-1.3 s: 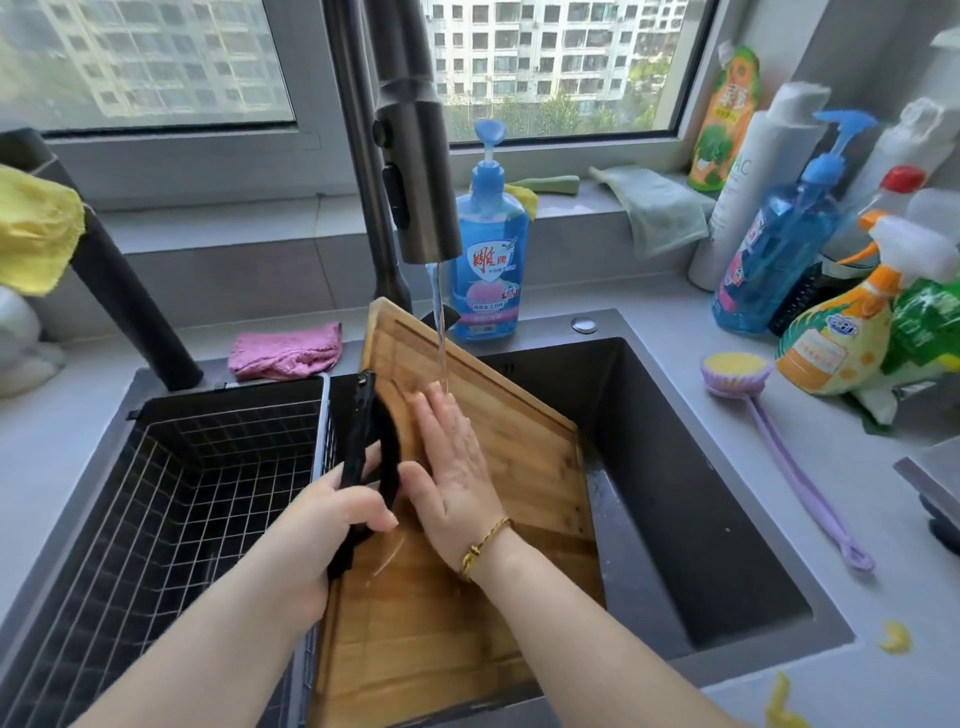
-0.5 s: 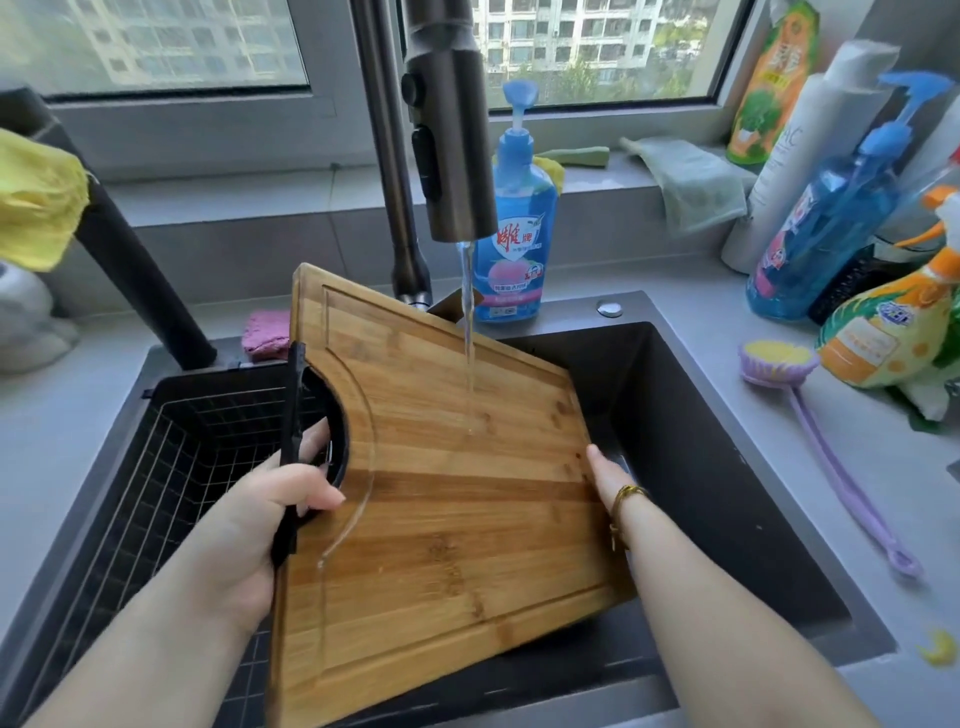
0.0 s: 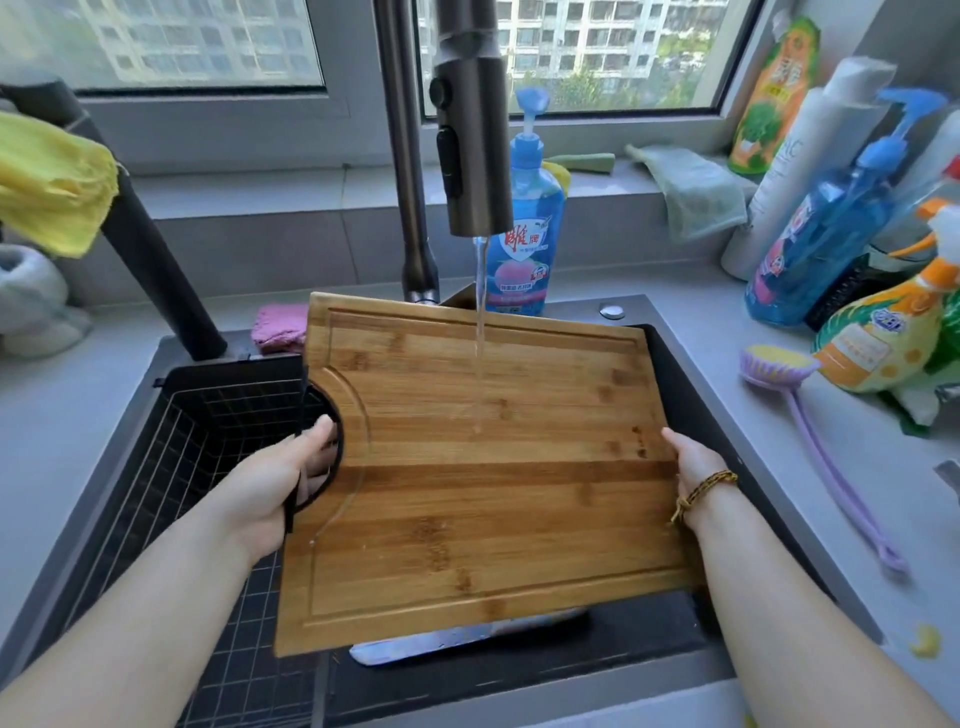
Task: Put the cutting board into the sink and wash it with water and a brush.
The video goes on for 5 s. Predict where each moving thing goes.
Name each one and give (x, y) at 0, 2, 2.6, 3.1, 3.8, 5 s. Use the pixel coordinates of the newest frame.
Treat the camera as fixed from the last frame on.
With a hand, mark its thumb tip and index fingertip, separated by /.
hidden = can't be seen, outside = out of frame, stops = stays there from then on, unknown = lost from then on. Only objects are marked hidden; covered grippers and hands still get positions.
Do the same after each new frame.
bamboo cutting board with black handle: (487, 468) (451, 510) (408, 511) (397, 515) (402, 514) (409, 496)
purple long-handled dish brush: (813, 444) (813, 444) (813, 444) (813, 444) (791, 435) (347, 397)
left hand: (335, 414)/(370, 426) (238, 466)/(269, 452) (244, 472)/(250, 457) (239, 468)/(243, 451) stops
right hand: (651, 427)/(654, 442) (661, 430)/(645, 390) (575, 427)/(569, 405) (669, 422)/(661, 403) (801, 479)/(806, 487) (372, 410)/(310, 375)

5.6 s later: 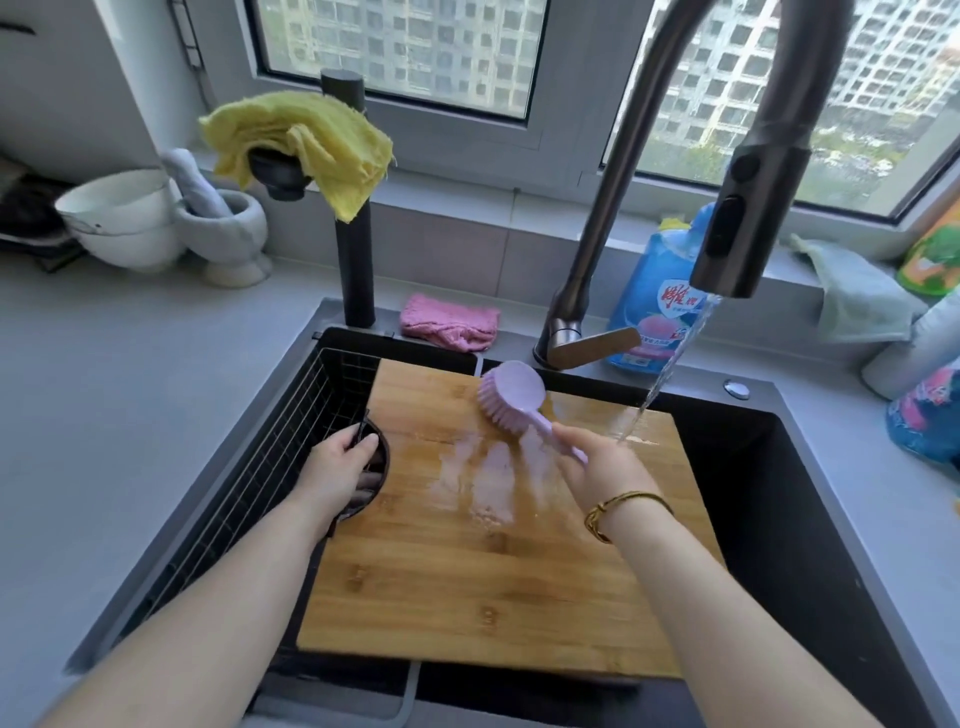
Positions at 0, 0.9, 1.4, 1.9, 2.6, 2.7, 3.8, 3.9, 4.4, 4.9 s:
bamboo cutting board with black handle: (518, 510) (516, 512) (521, 509) (508, 512) (505, 521) (504, 522) (510, 518) (511, 518) (510, 520) (500, 528)
purple long-handled dish brush: (552, 435) (581, 535) (508, 676) (739, 644) (695, 483) (650, 489) (775, 676) (747, 705) (823, 727) outside
right hand: (557, 444)/(534, 416) (581, 554)/(549, 510) (536, 682)/(491, 618) (720, 659)/(685, 602) (667, 486)/(657, 458) (636, 507)/(621, 475) (726, 673)/(695, 614) (687, 702)/(677, 663) outside/(753, 690) (944, 616)/(916, 610)

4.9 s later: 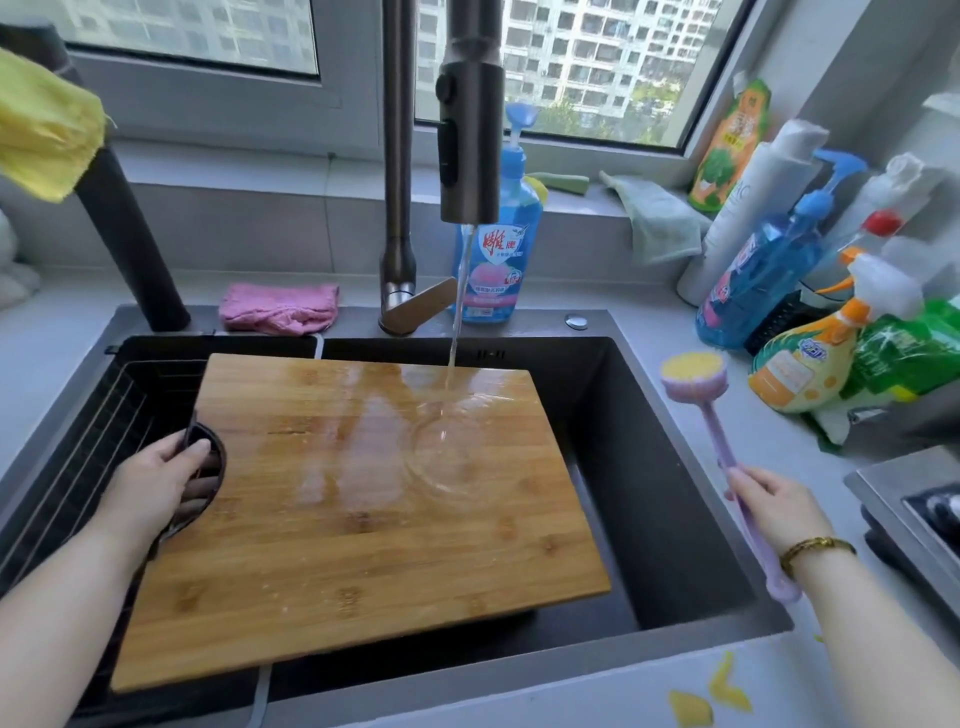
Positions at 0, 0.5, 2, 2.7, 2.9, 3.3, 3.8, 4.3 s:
bamboo cutting board with black handle: (365, 503) (371, 496) (529, 479) (548, 447) (533, 451) (488, 421) (457, 412) (384, 421)
purple long-handled dish brush: (726, 458) (739, 447) (718, 389) stops
left hand: (204, 438)/(208, 421) (213, 437)/(224, 420) (354, 437)/(360, 454) (376, 430)/(387, 405) (372, 435)/(379, 406) (334, 405)/(330, 359) (327, 335)/(325, 282) (253, 330)/(293, 282)
right hand: (727, 469)/(712, 471) (752, 469)/(760, 455) (693, 409)/(698, 405) (693, 385)/(697, 380) (683, 399)/(684, 399) (651, 399)/(653, 401) (619, 406)/(614, 414) (541, 440)/(531, 456)

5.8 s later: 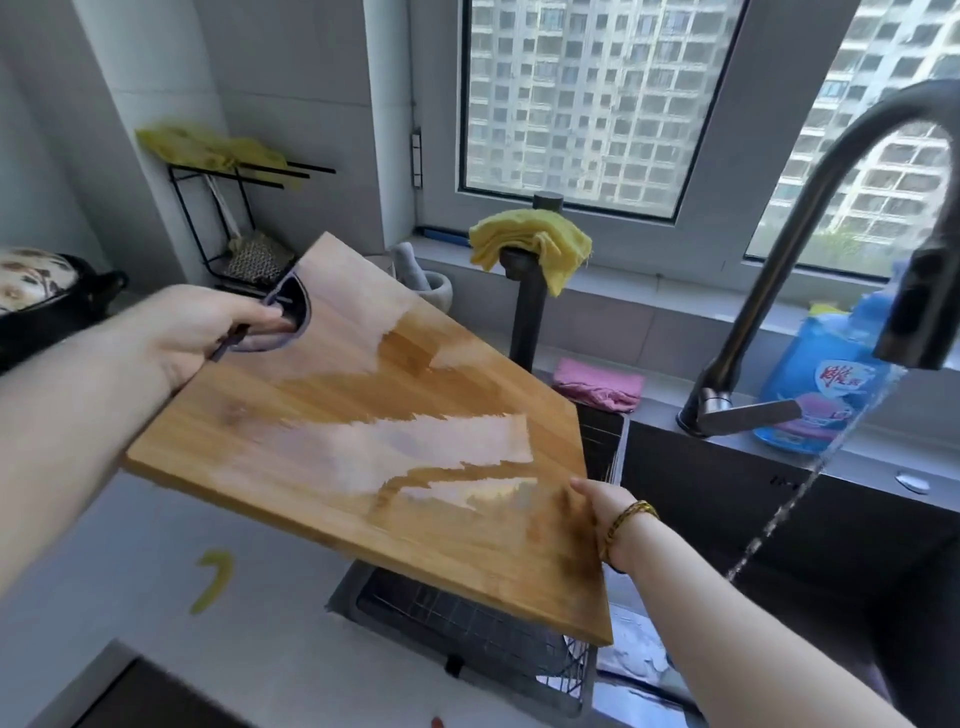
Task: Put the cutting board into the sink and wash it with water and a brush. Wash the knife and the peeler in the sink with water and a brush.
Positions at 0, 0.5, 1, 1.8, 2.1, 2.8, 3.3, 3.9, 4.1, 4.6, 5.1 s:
bamboo cutting board with black handle: (398, 443) (392, 456) (410, 484) (424, 483) (432, 479) (434, 466) stops
cleaver with white handle: (645, 653) (645, 653) (645, 653) (645, 653) (645, 653) (645, 653) (645, 653) (645, 653) (719, 589) (777, 583) (929, 595)
right hand: (562, 475)/(570, 492) (526, 495)/(541, 514) (533, 536)/(540, 543) (592, 513)/(620, 477) (598, 514)/(624, 475) (599, 516)/(608, 505) (800, 670)/(792, 662) (731, 658)/(723, 657) (734, 676)/(725, 663) (783, 656)/(782, 645) (894, 683)/(916, 711)

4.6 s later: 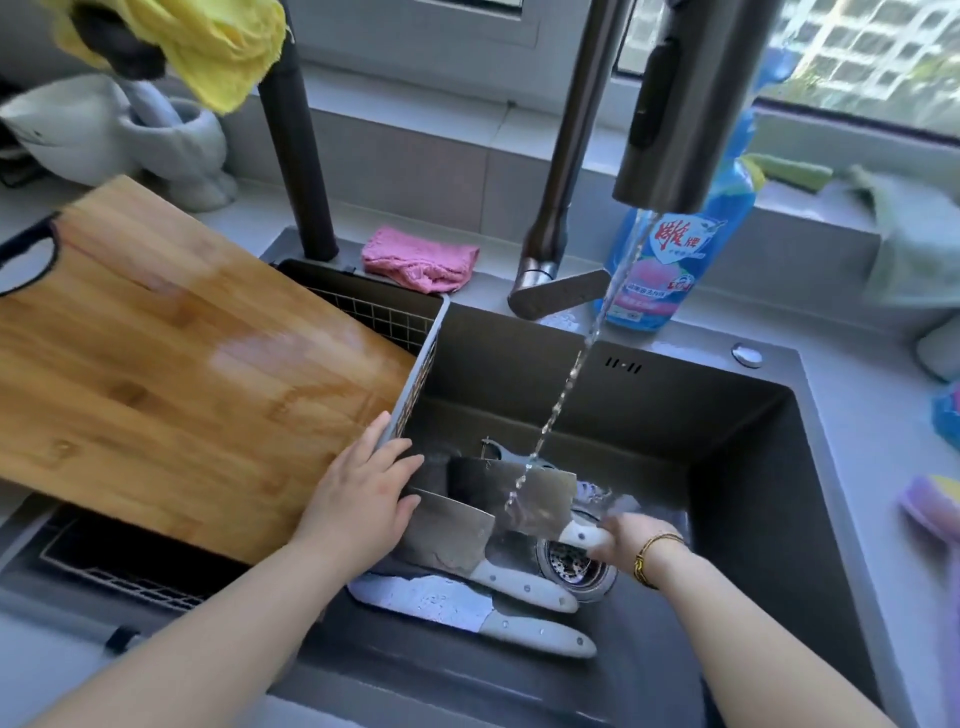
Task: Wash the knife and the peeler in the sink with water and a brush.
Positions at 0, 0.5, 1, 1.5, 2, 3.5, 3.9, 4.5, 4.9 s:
purple long-handled dish brush: (945, 540) (945, 540) (945, 540) outside outside (651, 503) (599, 533) (686, 532) (628, 515)
cleaver with white handle: (533, 503) (614, 521) (651, 488) (649, 481) (605, 484) (564, 498) (569, 477) (556, 485) (525, 463)
left hand: (414, 509)/(414, 459) (433, 493)/(425, 464) (637, 548)/(637, 548) (602, 499)/(610, 524) (563, 546)/(565, 519) (531, 535)/(522, 528) (514, 526)/(513, 523) (509, 525)/(507, 476) (396, 575)/(429, 510)
right hand: (585, 543)/(594, 528) (659, 580)/(677, 600) (610, 569)/(603, 618) outside (944, 654)/(945, 663) (678, 533)/(665, 483) (627, 565)/(608, 511) (711, 583)/(704, 541) (650, 533)/(634, 494)

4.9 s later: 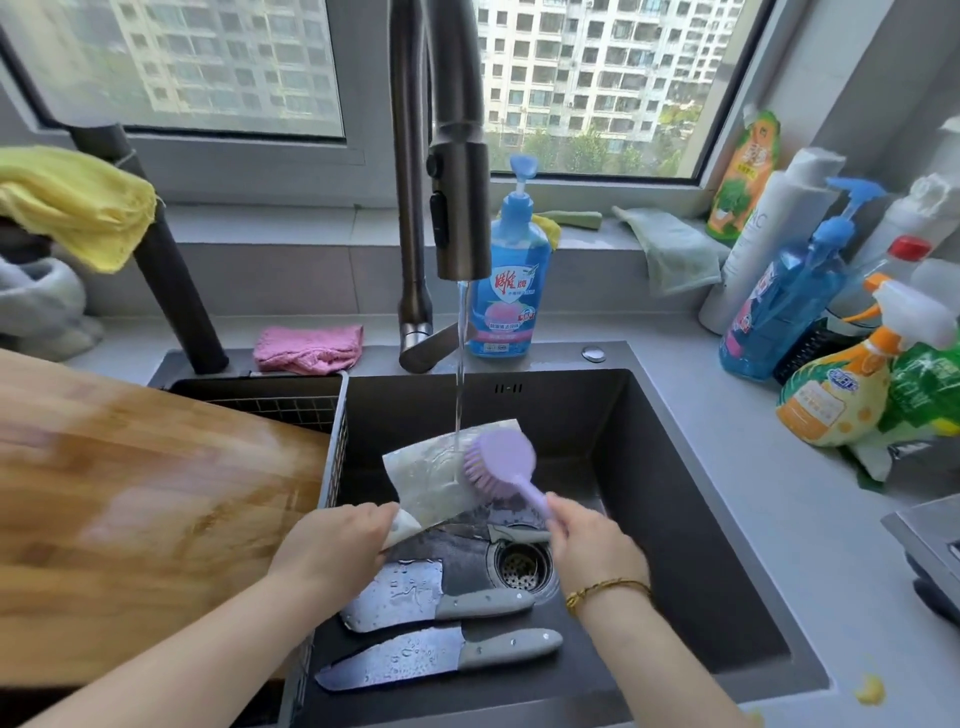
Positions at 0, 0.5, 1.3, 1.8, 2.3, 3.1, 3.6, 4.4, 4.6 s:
purple long-handled dish brush: (537, 498) (496, 509) (515, 512) (546, 499) (514, 528) (511, 519) (629, 504) (792, 506) (795, 530)
cleaver with white handle: (442, 480) (428, 498) (436, 500) (441, 491) (461, 476) (444, 494) (452, 480) (437, 474) (432, 464)
left hand: (362, 624)/(376, 555) (381, 622)/(381, 565) (404, 540)/(406, 516) (411, 535)/(411, 506) (421, 520)/(438, 540) (411, 527)/(434, 548) (433, 543)/(429, 554) (409, 558)/(421, 520) (397, 535)/(404, 488)
right hand: (547, 498)/(531, 477) (512, 511)/(487, 485) (531, 512)/(503, 486) (561, 509)/(548, 482) (529, 548)/(517, 512) (522, 532)/(513, 504) (629, 520)/(628, 526) (797, 506)/(820, 493) (565, 526)/(573, 464)

